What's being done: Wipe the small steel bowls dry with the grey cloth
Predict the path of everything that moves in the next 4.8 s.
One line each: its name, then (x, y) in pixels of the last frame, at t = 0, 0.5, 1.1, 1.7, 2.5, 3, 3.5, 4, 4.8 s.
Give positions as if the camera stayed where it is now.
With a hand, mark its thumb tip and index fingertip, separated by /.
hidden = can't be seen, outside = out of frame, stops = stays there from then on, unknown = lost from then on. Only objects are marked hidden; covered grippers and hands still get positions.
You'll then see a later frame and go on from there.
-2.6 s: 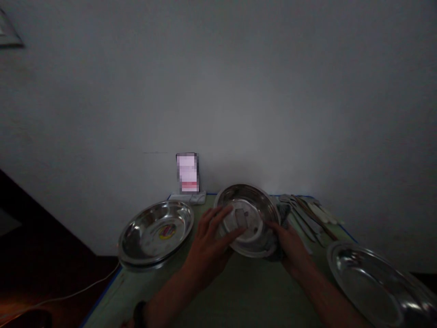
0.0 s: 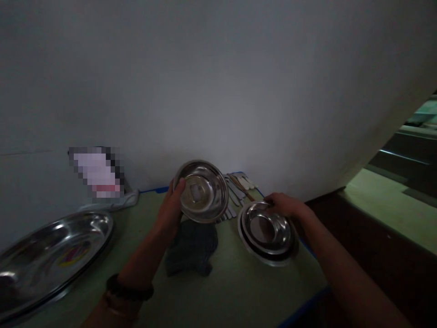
small steel bowl: (201, 191) (216, 210) (239, 235) (271, 243) hidden hidden hidden hidden hidden
grey cloth: (193, 247) (193, 247) (193, 247) (193, 247) (163, 280) (159, 273) (159, 275) (177, 190) (190, 197)
stack of nested steel bowls: (268, 231) (246, 200) (242, 219) (273, 226) (248, 228) stops
steel bowl with yellow sticker: (52, 259) (52, 259) (52, 259) (52, 259) (52, 259) (69, 249) (84, 213) (146, 199) (174, 216)
right hand: (268, 212)/(263, 208) (246, 184)/(242, 184) (245, 200)/(246, 195) (267, 204)/(267, 199) (153, 277)/(157, 249) (145, 262)/(157, 246) (165, 242)/(167, 237) (182, 174)/(194, 166) (190, 182)/(191, 185)

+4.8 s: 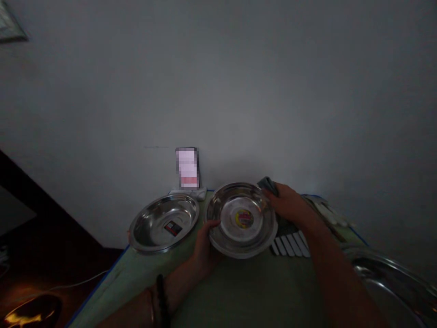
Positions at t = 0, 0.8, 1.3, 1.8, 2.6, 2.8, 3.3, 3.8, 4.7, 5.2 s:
grey cloth: (277, 208) (235, 221) (222, 216) (246, 234) (229, 215) (228, 214) (227, 216) (220, 210) (231, 215) (216, 211)
left hand: (218, 221)/(231, 223) (211, 210)/(235, 211) (210, 209)/(227, 209) (210, 209)/(224, 210) (212, 208)/(222, 207) (212, 208)/(223, 207) (212, 210)/(220, 210) (210, 208)/(226, 208) unknown
right hand: (266, 189)/(263, 193) (228, 216)/(235, 216) (217, 216)/(212, 217) (242, 229)/(243, 230) (219, 218)/(222, 204) (219, 218)/(220, 205) (222, 214)/(229, 198) (218, 216)/(217, 206) (229, 207)/(235, 194) (213, 220)/(215, 203)

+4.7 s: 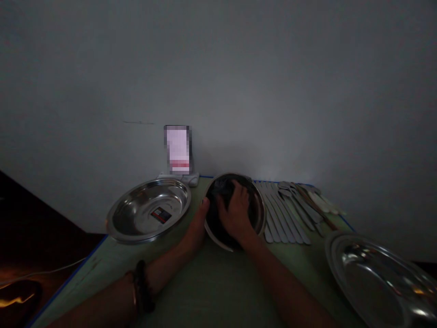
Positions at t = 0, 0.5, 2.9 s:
grey cloth: (224, 202) (209, 198) (210, 206)
right hand: (223, 195)/(230, 181) (205, 207)/(208, 189) (207, 199)/(204, 194)

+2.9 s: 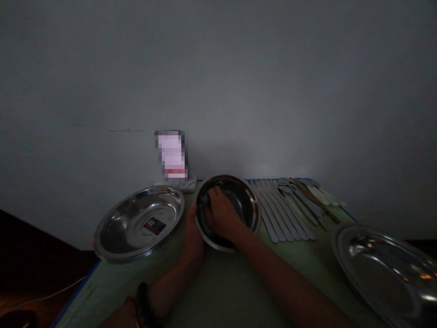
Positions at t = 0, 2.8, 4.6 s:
grey cloth: (212, 211) (215, 227) (256, 217)
left hand: (195, 203)/(202, 200) (200, 203)/(212, 210) (202, 204)/(209, 201)
right hand: (208, 205)/(204, 200) (203, 218)/(201, 217) (242, 224)/(239, 225)

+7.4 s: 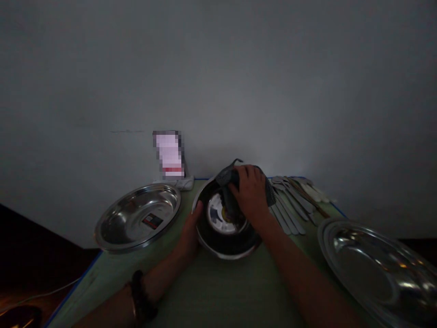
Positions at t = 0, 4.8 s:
steel bowl with yellow sticker: (228, 214) (223, 174)
left hand: (202, 200)/(215, 200) (206, 200)/(203, 201)
right hand: (229, 181)/(232, 170) (237, 187)/(236, 186)

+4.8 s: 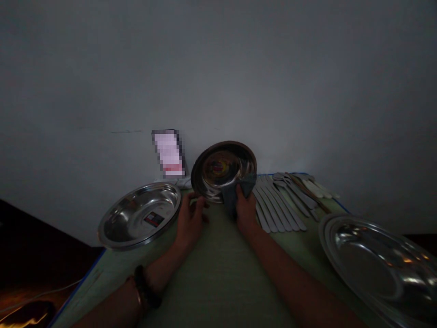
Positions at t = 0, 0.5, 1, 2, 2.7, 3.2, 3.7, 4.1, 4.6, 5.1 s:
grey cloth: (238, 193) (237, 193) (236, 193) (233, 192) (234, 192) (233, 192) (235, 192) (232, 194) (229, 195) (228, 196)
steel bowl with yellow sticker: (223, 171) (223, 172) (223, 172) (217, 174) (217, 176) (217, 176) (220, 173) (215, 178) stops
left hand: (206, 198)/(203, 199) (204, 197)/(203, 200) (209, 201)/(208, 203) (199, 196)/(196, 198) (219, 208)/(217, 200) (219, 208)/(217, 203) (212, 201)/(212, 202) (211, 203)/(203, 189) (207, 202)/(202, 187) (207, 205)/(201, 187)

